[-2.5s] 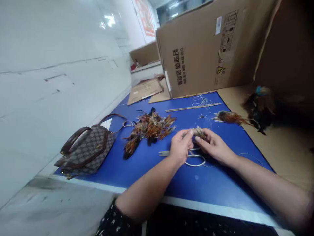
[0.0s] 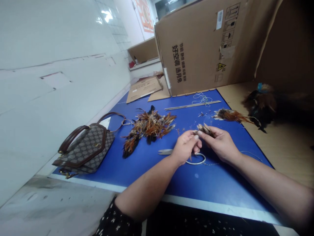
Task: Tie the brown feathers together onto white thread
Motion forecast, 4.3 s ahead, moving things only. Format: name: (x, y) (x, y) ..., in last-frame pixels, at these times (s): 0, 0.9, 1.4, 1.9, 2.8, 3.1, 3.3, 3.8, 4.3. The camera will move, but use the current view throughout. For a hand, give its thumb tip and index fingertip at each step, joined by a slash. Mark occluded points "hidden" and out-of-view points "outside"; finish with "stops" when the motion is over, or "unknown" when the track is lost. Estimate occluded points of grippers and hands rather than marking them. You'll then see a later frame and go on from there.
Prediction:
small bunch of brown feathers: (206, 130) (203, 131) (211, 126) (203, 135) (203, 136) (206, 134) (205, 133) (203, 138) (203, 128)
left hand: (201, 136)/(199, 135) (198, 133)/(197, 130) (186, 126)/(186, 128) (196, 133)/(194, 135) (199, 137)/(197, 139) (201, 139)/(199, 144) (202, 140)/(199, 144) (198, 135)/(196, 139) (193, 130)/(191, 133)
right hand: (198, 134)/(197, 133) (199, 132)/(197, 133) (205, 127)/(204, 131) (201, 136)/(194, 129) (199, 137)/(194, 132) (200, 138)/(200, 139) (199, 137)/(199, 139) (198, 139)/(192, 133) (202, 130)/(206, 134)

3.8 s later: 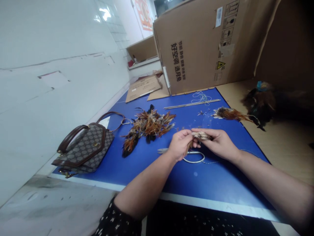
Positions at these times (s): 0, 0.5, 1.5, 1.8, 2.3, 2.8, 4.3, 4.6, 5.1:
small bunch of brown feathers: (202, 136) (202, 126) (203, 126) (200, 129) (201, 128) (200, 131) (202, 128) (206, 127) (201, 132)
left hand: (197, 134)/(195, 138) (192, 128)/(190, 132) (196, 131)/(191, 134) (194, 130)/(190, 131) (194, 131)/(191, 130) (195, 130)/(193, 136) (190, 128)/(190, 130) (191, 128)/(192, 131) (200, 133)/(195, 138)
right hand: (197, 138)/(191, 131) (201, 128)/(205, 133) (200, 127)/(204, 132) (197, 131)/(198, 134) (197, 131)/(198, 134) (195, 133)/(197, 136) (198, 129)/(201, 134) (200, 129)/(202, 129) (198, 136)/(194, 130)

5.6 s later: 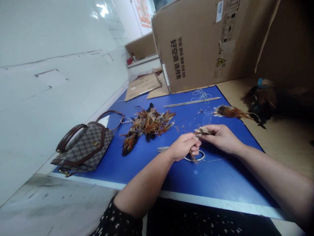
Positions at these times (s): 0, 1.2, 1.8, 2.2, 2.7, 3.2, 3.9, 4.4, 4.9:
small bunch of brown feathers: (203, 132) (205, 130) (205, 127) (203, 133) (208, 127) (204, 134) (204, 126) (205, 124) (201, 127)
left hand: (203, 139)/(197, 142) (199, 136)/(195, 129) (199, 135)/(197, 130) (202, 136)/(200, 133) (199, 132)/(198, 134) (200, 134)/(196, 136) (195, 129)/(194, 129) (197, 130)/(196, 131) (199, 131)/(198, 130)
right hand: (198, 136)/(196, 134) (197, 134)/(196, 132) (198, 131)/(196, 128) (198, 135)/(194, 131) (202, 129)/(198, 122) (198, 135)/(193, 129) (202, 126)/(206, 131) (201, 126)/(205, 129) (198, 130)/(201, 131)

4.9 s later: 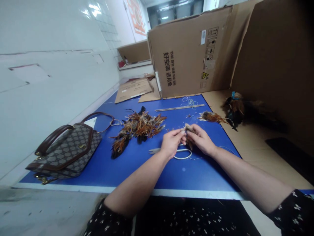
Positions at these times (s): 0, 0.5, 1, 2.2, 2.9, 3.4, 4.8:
left hand: (187, 132)/(186, 131) (186, 131)/(186, 132) (184, 130)/(183, 130) (181, 128)/(181, 129) (184, 130)/(184, 132) (184, 130)/(181, 133) (180, 127)/(180, 128)
right hand: (186, 132)/(188, 133) (185, 134)/(188, 135) (186, 132)/(188, 135) (186, 131)/(190, 134) (184, 133)/(183, 138) (186, 131)/(187, 135) (188, 130)/(186, 134)

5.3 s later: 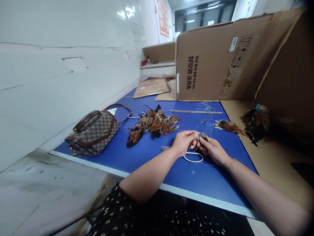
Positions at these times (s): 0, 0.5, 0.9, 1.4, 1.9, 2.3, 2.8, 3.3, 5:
left hand: (199, 134)/(200, 137) (186, 124)/(186, 126) (199, 130)/(198, 135) (203, 132)/(200, 135) (202, 136)/(200, 137) (200, 136)/(197, 139) (204, 139)/(200, 143) (202, 140)/(200, 146) (201, 136)/(198, 139)
right hand: (199, 138)/(199, 145) (203, 135)/(202, 140) (202, 137)/(201, 137) (203, 136)/(204, 137) (200, 140)/(200, 141) (198, 141)/(197, 141) (201, 140)/(198, 135) (199, 140)/(198, 135) (201, 138)/(202, 139)

